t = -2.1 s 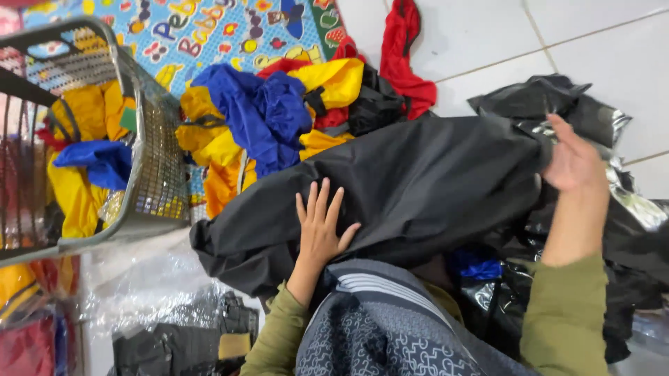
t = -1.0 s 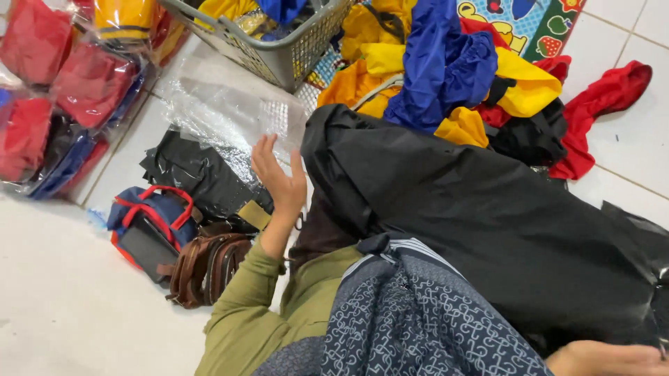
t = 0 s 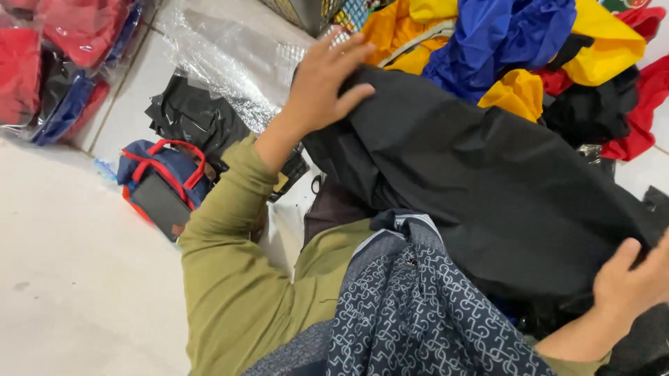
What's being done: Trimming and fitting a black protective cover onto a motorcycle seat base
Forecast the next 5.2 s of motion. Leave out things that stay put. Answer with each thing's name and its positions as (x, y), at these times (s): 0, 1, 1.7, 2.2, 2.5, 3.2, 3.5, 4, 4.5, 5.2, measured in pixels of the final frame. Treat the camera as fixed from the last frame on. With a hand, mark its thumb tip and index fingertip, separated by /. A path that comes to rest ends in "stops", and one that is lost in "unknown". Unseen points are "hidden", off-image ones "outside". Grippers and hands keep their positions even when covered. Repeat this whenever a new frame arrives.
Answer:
black fabric seat cover: (476, 188) (555, 210) (527, 204) (508, 203) (523, 200) (517, 213) (486, 205) (478, 204) (475, 202) (477, 198)
yellow sponge: hidden (290, 146) outside (652, 305) (525, 264) (612, 243) (568, 205) (617, 207) outside (548, 237)
black motorcycle seat: hidden hidden hidden hidden hidden (513, 151) (498, 148) (489, 146) (483, 145) (496, 138)
left hand: (372, 87)/(372, 48) (270, 121)/(247, 111) (480, 241)/(504, 217) (491, 175)/(485, 174) (505, 172)/(502, 172) (484, 229)/(521, 192) (458, 252)/(495, 228) (467, 243)/(472, 241) (468, 251)/(468, 242) (503, 190)/(520, 174)
right hand: (637, 239)/outside (623, 275)/(622, 255) outside (638, 314)/outside (534, 274)/(543, 274) (608, 266)/(595, 273) (570, 232)/(568, 227) (618, 216)/(637, 227) outside (576, 246)/(565, 240)

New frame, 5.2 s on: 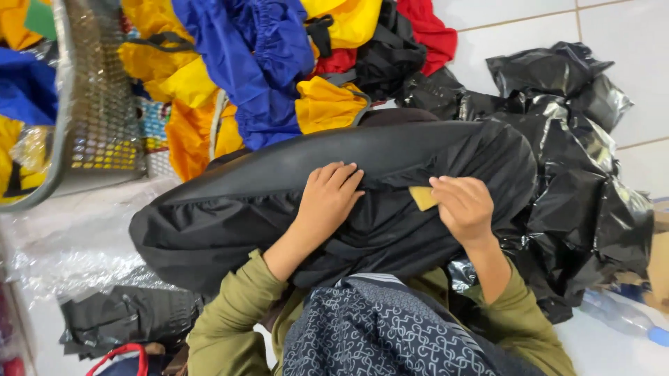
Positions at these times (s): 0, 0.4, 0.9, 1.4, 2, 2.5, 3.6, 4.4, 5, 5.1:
black fabric seat cover: (340, 225) (352, 216) (361, 203) (350, 208) (337, 222) (334, 222) (326, 223) (334, 223) (354, 208) (357, 204)
yellow sponge: (423, 196) (440, 176) (538, 118) (446, 181) (421, 169) (439, 149) (325, 170) (320, 166) (367, 223) (452, 162)
black motorcycle seat: (319, 162) (331, 160) (334, 150) (337, 148) (335, 162) (334, 163) (280, 170) (282, 168) (330, 158) (323, 155)
left hand: (361, 192)/(360, 173) (346, 187)/(375, 186) (362, 187)/(367, 189) (379, 194)/(384, 181) (423, 217)/(430, 196) (415, 214)/(425, 195) (230, 221)/(224, 214) (228, 222)/(225, 230) (307, 234)/(328, 207) (298, 203)/(314, 192)
right hand: (444, 190)/(433, 192) (440, 181)/(451, 177) (540, 119)/(548, 138) (449, 180)/(455, 178) (417, 171)/(432, 171) (420, 147)/(464, 170) (326, 177)/(346, 179) (321, 173)/(339, 182) (368, 227)/(385, 231) (447, 175)/(470, 188)

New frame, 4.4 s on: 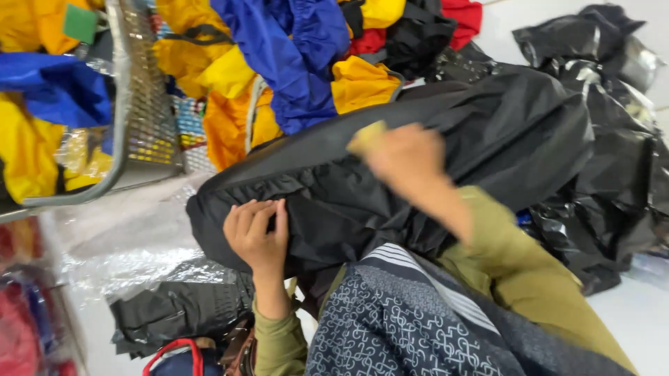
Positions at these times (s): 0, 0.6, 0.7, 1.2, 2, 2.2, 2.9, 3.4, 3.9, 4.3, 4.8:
black fabric seat cover: (387, 193) (402, 180) (404, 176) (439, 157) (412, 164) (421, 170) (392, 168) (394, 172) (382, 186) (397, 184) (412, 188)
yellow sponge: (367, 139) (419, 191) (495, 127) (436, 198) (551, 150) (604, 162) (556, 145) (517, 132) (379, 221) (296, 222) (316, 223)
black motorcycle seat: (329, 143) (375, 131) (368, 128) hidden hidden hidden hidden hidden hidden hidden hidden
left hand: (281, 201)/(278, 209) (356, 210)/(376, 180) (346, 179)/(360, 166) (401, 203)/(426, 181) (366, 187)/(374, 166) (375, 231)/(375, 208) (299, 207)/(291, 194) (296, 207)/(293, 197) (391, 240)/(375, 218) (307, 231)/(307, 220) (321, 229)/(314, 222)
right hand: (369, 145)/(386, 153) (420, 196)/(438, 198) (491, 140)/(515, 151) (438, 199)/(453, 210) (550, 153)/(568, 177) (603, 157)/(611, 176) (554, 141)/(573, 147) (511, 139)/(531, 152) (382, 226)/(391, 233) (389, 221)/(394, 211) (410, 254)/(410, 245)

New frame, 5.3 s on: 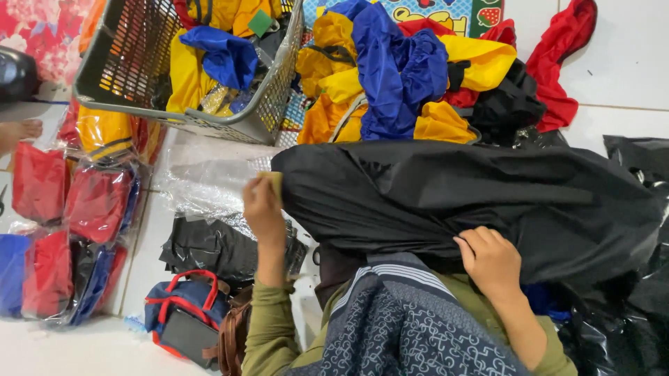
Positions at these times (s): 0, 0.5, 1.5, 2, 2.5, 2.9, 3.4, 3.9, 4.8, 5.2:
black fabric seat cover: (460, 204) (459, 207) (459, 201) (463, 194) (465, 198) (462, 203) (472, 206) (467, 203) (516, 205) (498, 214)
yellow sponge: (272, 186) (318, 188) (363, 187) (332, 216) (297, 195) (249, 166) (285, 157) (372, 218) (536, 224) outside
left hand: (270, 185)/(270, 181) (316, 192)/(325, 182) (369, 203)/(375, 197) (333, 225)/(336, 220) (293, 200)/(288, 194) (247, 164)/(248, 159) (284, 158)/(288, 154) (370, 220)/(377, 216) (495, 248)/(504, 209) (469, 267)/(485, 261)
right hand: (457, 240)/(461, 239) (457, 246)/(468, 252) (458, 246)/(468, 256) (457, 244)/(469, 255) (459, 244)/(472, 254) (461, 245)/(474, 255) (463, 242)/(474, 253) (460, 244)/(472, 253) (538, 233)/(539, 218) outside

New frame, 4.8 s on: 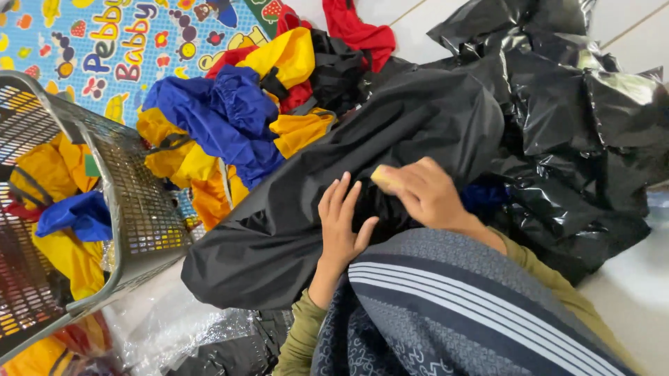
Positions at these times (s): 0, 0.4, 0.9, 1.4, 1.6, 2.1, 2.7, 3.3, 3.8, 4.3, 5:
black fabric seat cover: (350, 183) (352, 192) (359, 192) (356, 192) (344, 204) (340, 211) (334, 221) (351, 196) (343, 245) (321, 291) (314, 211)
yellow sponge: (385, 178) (541, 104) (471, 56) (433, 70) (397, 96) (408, 111) (422, 128) (489, 85) (481, 171) hidden hidden
left hand: (378, 217)/(358, 183) (382, 238)/(389, 225) (401, 251)/(406, 240) (335, 243)/(329, 229) (233, 236)/(214, 225) (179, 260)/(203, 253) (171, 268)/(158, 263) (281, 218)/(273, 198) (215, 274)/(212, 255) (193, 374)/outside (159, 348)/(152, 360)
right hand: (392, 184)/(383, 172) (543, 106)/(563, 74) (466, 55)/(475, 44) (443, 67)/(432, 70) (384, 110)/(375, 85) (416, 94)/(413, 90) (412, 126)/(398, 118) (456, 104)/(494, 96) (456, 188)/(483, 177) (488, 240)/(506, 202) (499, 131)/(534, 128)

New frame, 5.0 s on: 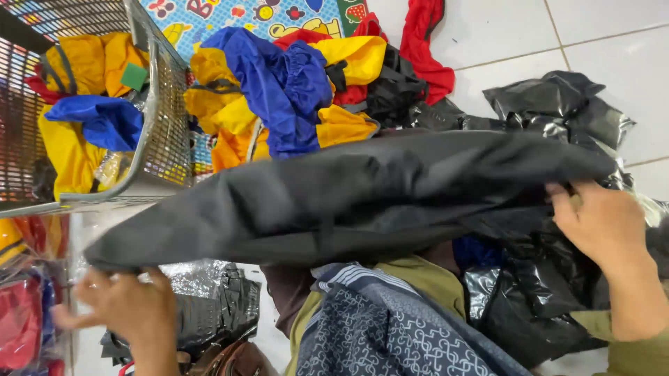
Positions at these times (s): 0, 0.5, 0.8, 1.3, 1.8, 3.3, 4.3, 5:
black fabric seat cover: (350, 198) (340, 205) (333, 127) (355, 161) (362, 178) (357, 185) (351, 184) (345, 187)
yellow sponge: hidden (570, 226) (578, 207) (590, 175) (568, 236) (546, 233) hidden (556, 158)
left hand: (148, 267)/(133, 276) (127, 224)/(100, 201) unknown
right hand: (540, 196)/(569, 206) (532, 232)/(551, 171) (566, 143)/(619, 106) (587, 140)/(587, 123) (554, 210)/(558, 210) (527, 231)/(544, 206) (480, 145)/(483, 143) (549, 156)/(555, 149)

